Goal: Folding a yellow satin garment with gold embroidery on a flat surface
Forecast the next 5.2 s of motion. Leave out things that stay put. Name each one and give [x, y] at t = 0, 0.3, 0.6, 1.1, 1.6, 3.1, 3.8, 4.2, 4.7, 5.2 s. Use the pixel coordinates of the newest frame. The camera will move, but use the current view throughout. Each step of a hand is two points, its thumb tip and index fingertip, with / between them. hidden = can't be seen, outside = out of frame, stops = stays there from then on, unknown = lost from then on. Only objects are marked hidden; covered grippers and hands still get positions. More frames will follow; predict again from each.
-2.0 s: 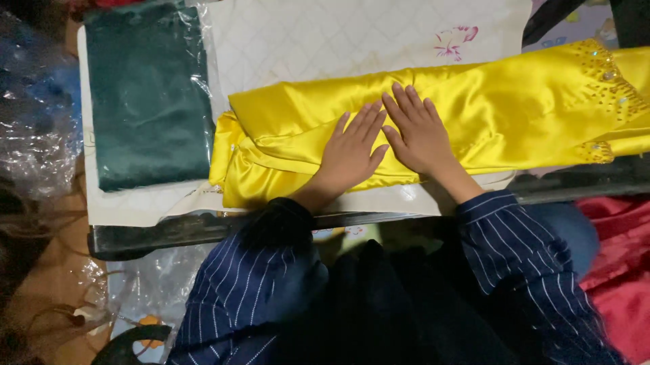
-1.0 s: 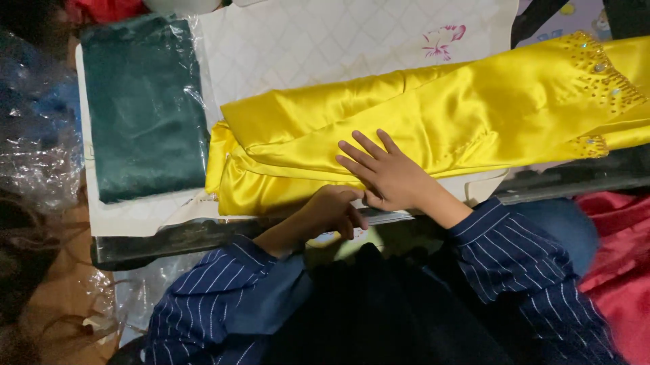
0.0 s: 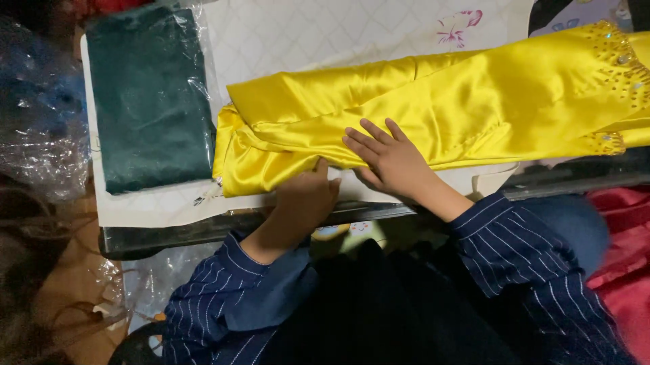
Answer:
yellow satin garment with gold embroidery: [427, 114] [428, 113] [430, 112] [421, 109] [386, 107] [480, 94] [508, 85] [463, 74] [441, 87] [433, 82]
left hand: [337, 182]/[320, 162] [367, 176]/[341, 176] [369, 133]/[361, 152] [377, 132]/[353, 113] [342, 119]/[329, 121] [369, 107]/[350, 89] [414, 110]/[395, 107] [367, 115]/[356, 95] [384, 162]/[351, 111] [394, 162]/[437, 141]
right hand: [359, 169]/[344, 138] [366, 151]/[347, 131] [368, 152]/[350, 126] [372, 162]/[352, 132] [413, 138]/[411, 117] [523, 127]/[531, 159] [435, 137]/[385, 166] [540, 101]/[511, 99] [509, 93]/[518, 92] [552, 90]/[545, 90]

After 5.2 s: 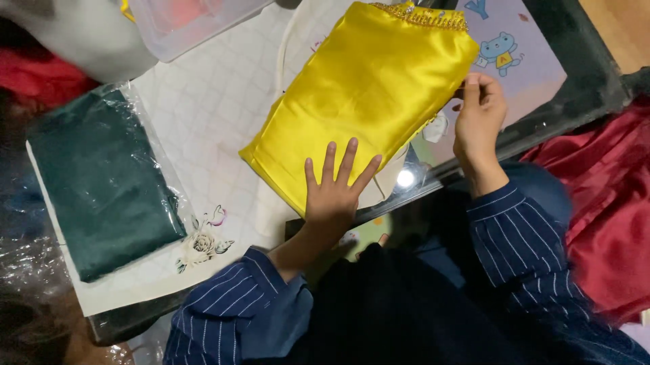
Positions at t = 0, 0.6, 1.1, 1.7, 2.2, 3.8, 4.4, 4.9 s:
yellow satin garment with gold embroidery: [361, 101] [355, 104] [348, 108] [351, 106] [362, 104] [406, 123] [429, 106] [364, 125]
white floral table mat: [223, 142] [223, 142] [223, 142] [223, 142] [223, 142] [216, 171] [230, 167] [219, 173]
left hand: [353, 183]/[381, 156] [378, 182]/[379, 137] [379, 183]/[380, 146] [359, 167]/[342, 124] [289, 138]/[262, 127] [361, 200]/[357, 166] [374, 165]/[367, 135] [312, 159]/[287, 136]
right hand: [474, 75]/[468, 75] [367, 118]/[363, 86] [419, 75]/[428, 42] [344, 143]/[335, 108] [385, 127]/[402, 145] [452, 114]/[453, 77] [485, 98]/[501, 19] [431, 116]/[407, 65]

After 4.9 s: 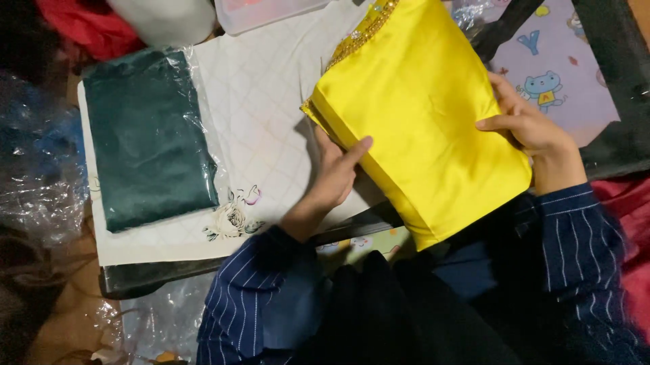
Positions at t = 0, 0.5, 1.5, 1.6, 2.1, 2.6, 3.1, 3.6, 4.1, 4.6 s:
yellow satin garment with gold embroidery: [418, 122] [420, 107] [418, 122] [424, 115] [410, 112] [401, 127] [409, 125] [408, 110] [409, 101] [406, 95]
left hand: [363, 142]/[340, 117] [383, 174]/[356, 141] [365, 192]/[367, 162] [361, 185]/[364, 155] [317, 146]/[330, 118] [292, 142]/[296, 114] [347, 136]/[330, 121] [328, 114]/[309, 91] [353, 126]/[348, 127] [343, 98]/[332, 108]
right hand: [484, 128]/[472, 75] [495, 121]/[469, 73] [489, 123]/[491, 39] [502, 116]/[514, 26] [485, 115]/[495, 38] [468, 120]/[444, 77] [426, 126]/[429, 86] [400, 179]/[405, 128] [400, 149]/[383, 108] [387, 185]/[380, 128]

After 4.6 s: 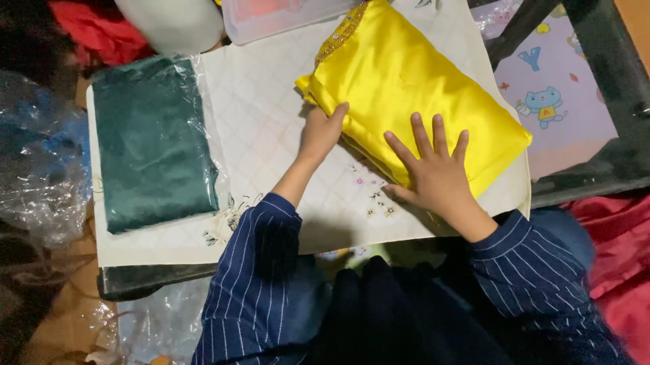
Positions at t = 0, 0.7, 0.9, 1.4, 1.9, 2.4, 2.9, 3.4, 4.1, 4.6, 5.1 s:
yellow satin garment with gold embroidery: [411, 101] [420, 104] [417, 104] [421, 124] [420, 118] [421, 125] [425, 123] [425, 123] [419, 122] [413, 115] [415, 114]
left hand: [350, 103]/[338, 113] [334, 85]/[318, 77] [325, 93]/[316, 92] [328, 131]/[326, 144] [324, 132]/[311, 136] [335, 146]/[323, 144] [336, 148]/[335, 154] [333, 151]/[328, 140] [338, 149]/[321, 159] [325, 151]/[311, 143] [368, 163]/[369, 124]
right hand: [391, 189]/[386, 133] [396, 191]/[402, 139] [418, 200]/[398, 149] [398, 177]/[394, 143] [392, 176]/[389, 147] [354, 179]/[341, 189] [370, 168]/[360, 172] [360, 170]/[353, 168] [391, 177]/[402, 131] [398, 184]/[395, 138] [391, 191]/[396, 134]

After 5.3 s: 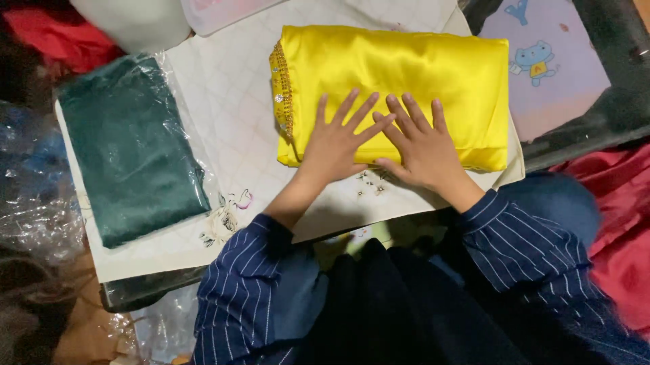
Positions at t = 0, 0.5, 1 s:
left hand: [363, 166]/[389, 118] [361, 164]/[366, 120] [399, 92]/[404, 54]
right hand: [375, 163]/[375, 115] [449, 114]/[472, 80] [406, 96]/[410, 59]

